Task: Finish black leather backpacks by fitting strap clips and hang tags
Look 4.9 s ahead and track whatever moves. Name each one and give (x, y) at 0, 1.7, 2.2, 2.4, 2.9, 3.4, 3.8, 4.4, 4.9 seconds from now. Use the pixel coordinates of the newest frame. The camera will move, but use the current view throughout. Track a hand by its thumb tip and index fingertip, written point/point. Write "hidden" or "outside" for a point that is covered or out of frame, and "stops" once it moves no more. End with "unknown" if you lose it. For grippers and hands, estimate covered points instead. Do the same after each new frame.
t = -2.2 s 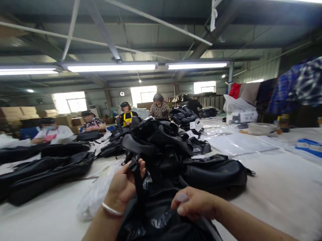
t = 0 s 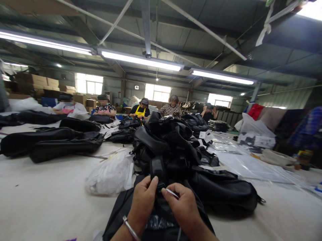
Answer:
black leather backpack: (158, 218) (161, 221) (162, 220) (162, 219) (162, 221) (163, 223) (162, 225) (162, 225) (170, 229)
white serrated plastic strip: (176, 198) (177, 200) (179, 197) (180, 195) (180, 211) (184, 221) (181, 211) (176, 197) (205, 205)
right hand: (163, 190)/(166, 198) (164, 192)/(164, 192) (168, 197)/(171, 199) (169, 191)/(170, 195) (165, 191)/(170, 199) (167, 187)/(173, 200) (175, 181)/(171, 179) (169, 196)/(168, 198) (196, 209)/(199, 213)

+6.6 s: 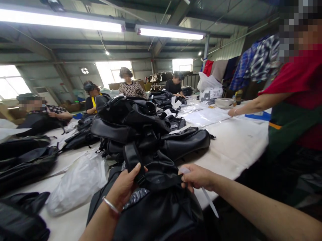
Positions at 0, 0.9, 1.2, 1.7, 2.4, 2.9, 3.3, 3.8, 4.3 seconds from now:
black leather backpack: (148, 206) (147, 204) (143, 203) (146, 201) (150, 210) (147, 207) (143, 202) (143, 199) (146, 203)
white serrated plastic strip: (203, 189) (151, 170) (156, 170) (153, 170) (183, 181) (195, 194) (191, 190) (138, 158) (151, 161)
left hand: (141, 165)/(144, 168) (126, 149)/(128, 151) (120, 150)/(123, 152) (119, 145)/(122, 145) (120, 148)/(123, 149) (119, 145)/(122, 146) stops
right hand: (184, 182)/(181, 179) (149, 180)/(147, 178) (154, 173)/(159, 175) (149, 172)/(157, 177) (166, 178)/(173, 183) (171, 188)/(177, 186) (169, 191)/(175, 187) (132, 170)/(138, 168) (149, 178)/(148, 171)

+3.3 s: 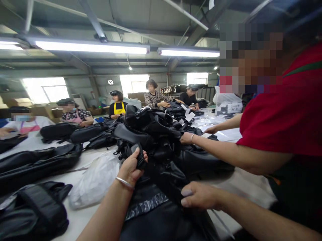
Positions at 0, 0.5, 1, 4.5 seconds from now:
black leather backpack: (158, 211) (159, 207) (162, 212) (153, 202)
white serrated plastic strip: (209, 209) (157, 165) (168, 170) (175, 205)
left hand: (139, 149)/(142, 151) (138, 150)/(141, 154) (139, 150)/(142, 153) (167, 204)/(168, 213)
right hand: (184, 205)/(191, 202) (151, 175)/(155, 175) (166, 187)/(164, 180) (184, 208)/(184, 213)

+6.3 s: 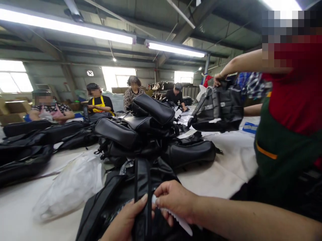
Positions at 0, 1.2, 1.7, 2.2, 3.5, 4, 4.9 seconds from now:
white serrated plastic strip: (172, 214) (164, 201) (164, 201) (162, 199) (138, 195) (137, 194) (157, 196)
right hand: (157, 208)/(153, 204) (168, 194)/(159, 192) (165, 203)/(169, 207) (167, 196)/(164, 203) (163, 194)/(159, 200) (162, 194)/(157, 194) (170, 208)/(152, 202)

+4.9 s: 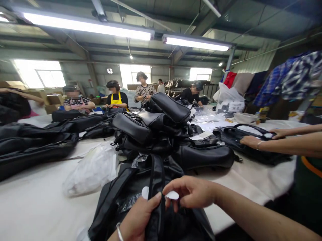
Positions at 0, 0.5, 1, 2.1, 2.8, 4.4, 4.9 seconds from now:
black leather backpack: (148, 201) (142, 190) (144, 191) (139, 210) (141, 208) (148, 183) (146, 190)
white serrated plastic strip: (169, 195) (148, 195) (157, 195) (157, 199) (156, 194) stops
left hand: (164, 195)/(167, 204) (162, 203)/(164, 197) (162, 199)/(161, 209) (159, 199)/(162, 210) (153, 195)/(159, 198) unknown
right hand: (182, 210)/(164, 200) (148, 205)/(146, 202) (156, 194)/(152, 198) (161, 198)/(162, 203) (159, 194)/(163, 199) (162, 201)/(161, 198) (161, 209)/(163, 207)

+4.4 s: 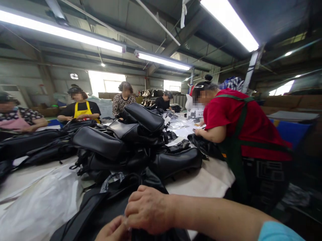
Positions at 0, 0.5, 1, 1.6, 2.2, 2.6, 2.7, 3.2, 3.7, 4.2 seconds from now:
black leather backpack: (118, 211) (116, 220) outside (116, 220) (113, 232) outside outside outside outside outside
white serrated plastic strip: (126, 224) (125, 223) (132, 226) (135, 230) (136, 233) (123, 226) (122, 225) (132, 228) (130, 225) (122, 229)
right hand: (136, 227)/(135, 224) (135, 238)/(137, 235) (139, 216)/(142, 217) (131, 227)/(131, 226) (136, 232)/(136, 231) (130, 233)/(130, 232) (130, 235)/(131, 234) (133, 222)/(131, 222) (134, 217)/(134, 218) (130, 237)/(131, 240)

